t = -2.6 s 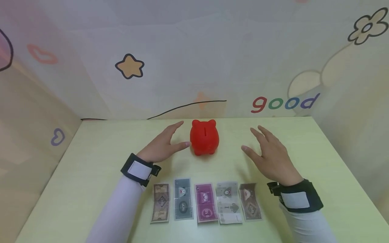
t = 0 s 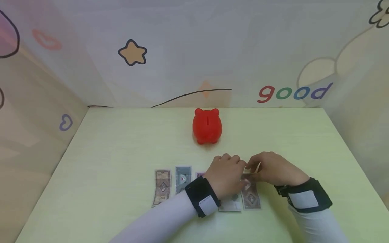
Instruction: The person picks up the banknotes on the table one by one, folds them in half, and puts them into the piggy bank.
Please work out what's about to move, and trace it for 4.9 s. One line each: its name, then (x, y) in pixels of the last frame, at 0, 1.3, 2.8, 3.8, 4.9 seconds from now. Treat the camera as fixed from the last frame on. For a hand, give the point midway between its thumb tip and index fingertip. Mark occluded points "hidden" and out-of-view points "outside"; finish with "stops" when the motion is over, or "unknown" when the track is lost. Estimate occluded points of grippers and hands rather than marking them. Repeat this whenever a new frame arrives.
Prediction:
brown banknote: (250, 191) (246, 184) (207, 149) stops
left hand: (244, 172) (243, 165) (203, 135) (206, 140) (206, 139)
right hand: (245, 171) (246, 162) (214, 139) stops

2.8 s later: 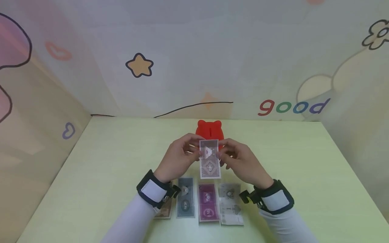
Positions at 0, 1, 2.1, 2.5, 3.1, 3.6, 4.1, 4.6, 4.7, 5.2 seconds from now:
left hand: (206, 145) (208, 150) (209, 150) (209, 149) (210, 150) (210, 149) (212, 152) stops

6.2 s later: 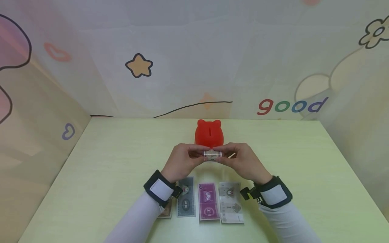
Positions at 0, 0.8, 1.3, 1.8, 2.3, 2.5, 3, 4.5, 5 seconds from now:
brown banknote: (213, 155) (212, 155) (213, 155) (214, 155) (213, 156) (213, 156) (213, 157) (214, 155) (220, 150)
left hand: (211, 152) (211, 152) (210, 153) (211, 153) (212, 154) (212, 154) (212, 154) (212, 153) (205, 137)
right hand: (216, 154) (216, 155) (216, 154) (217, 153) (216, 154) (216, 154) (216, 154) (217, 153) (223, 148)

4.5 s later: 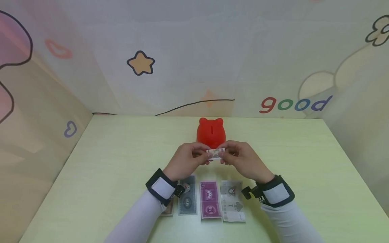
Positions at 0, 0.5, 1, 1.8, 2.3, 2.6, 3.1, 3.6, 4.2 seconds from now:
brown banknote: (216, 154) (222, 149) (232, 143) (231, 143) (231, 144) (233, 141) (232, 137) (225, 126) (219, 123)
left hand: (214, 152) (207, 135) (213, 127) (216, 130) stops
right hand: (219, 151) (225, 147) (234, 141) (234, 141) (234, 139) (236, 137) (236, 134) (228, 124) (221, 120)

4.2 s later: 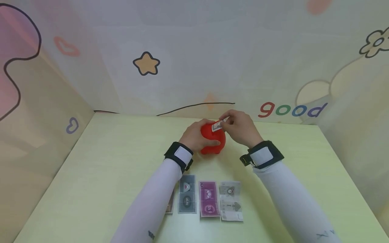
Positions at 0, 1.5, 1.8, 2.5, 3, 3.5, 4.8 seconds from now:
brown banknote: (220, 124) (217, 127) (216, 126) (214, 128) (214, 130) hidden hidden
right hand: (222, 122) (215, 125) (214, 126) (211, 126) (216, 124) (216, 125) (231, 136)

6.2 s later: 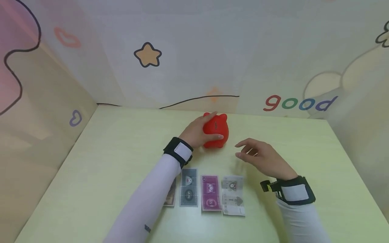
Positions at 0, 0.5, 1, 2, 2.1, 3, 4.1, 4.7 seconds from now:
pale green-white banknote: (233, 196) (233, 196) (233, 196) (234, 196) (234, 196) (234, 188) (230, 162) (228, 154)
left hand: (220, 124) (224, 135) (231, 165) (228, 179) (228, 179) (228, 171) (227, 153) (223, 148)
right hand: (237, 150) (240, 152) (239, 158) (236, 175) (236, 175) (237, 167) (237, 143) (235, 146)

